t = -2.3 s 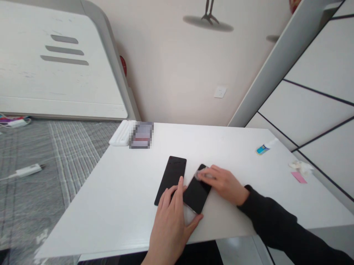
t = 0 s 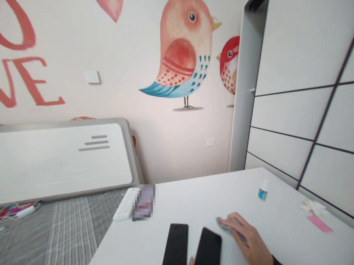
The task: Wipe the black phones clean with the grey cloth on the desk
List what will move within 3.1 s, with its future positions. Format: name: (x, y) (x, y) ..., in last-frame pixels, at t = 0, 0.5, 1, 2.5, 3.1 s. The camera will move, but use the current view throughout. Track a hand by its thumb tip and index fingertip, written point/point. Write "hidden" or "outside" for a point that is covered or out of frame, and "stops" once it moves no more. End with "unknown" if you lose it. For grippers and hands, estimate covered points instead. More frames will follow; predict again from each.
grey cloth: (228, 227) (220, 238) (210, 253) outside outside

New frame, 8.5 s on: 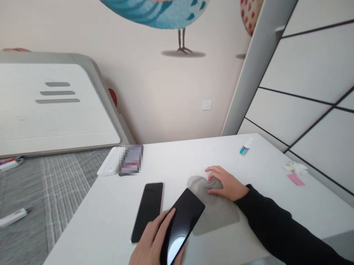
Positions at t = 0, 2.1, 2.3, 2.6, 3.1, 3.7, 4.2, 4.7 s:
grey cloth: (213, 202) (204, 201) (204, 201) (204, 198) (205, 199) (209, 202) (203, 210) (201, 202)
black phone with square corners: hidden (194, 226) (194, 226) (194, 226) (194, 226) (193, 227) (193, 237) (191, 225)
right hand: (208, 192)/(209, 182) (204, 246)/(195, 207) (204, 240)/(195, 206) (205, 236)/(196, 206) (204, 234)/(198, 202) (208, 235)/(199, 205) (206, 260)/(195, 209) (202, 262)/(190, 212)

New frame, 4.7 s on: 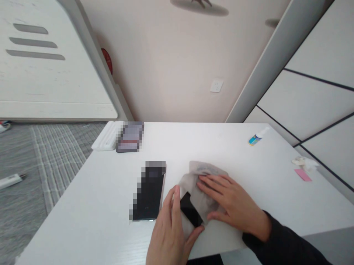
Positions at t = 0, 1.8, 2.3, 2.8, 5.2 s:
grey cloth: (205, 188) (193, 186) (194, 173) (193, 195) (195, 184)
black phone with square corners: (192, 208) hidden hidden (199, 167) hidden
right hand: (203, 245)/(192, 196) (204, 212)/(186, 197) (199, 200)/(186, 178) (207, 232)/(187, 196) (200, 219)/(184, 199)

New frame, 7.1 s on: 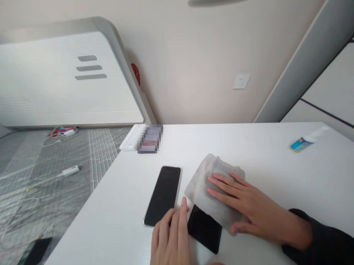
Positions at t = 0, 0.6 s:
grey cloth: (216, 190) (209, 219)
black phone with square corners: (207, 196) (217, 178)
right hand: (227, 240)/(206, 193) outside/(200, 220)

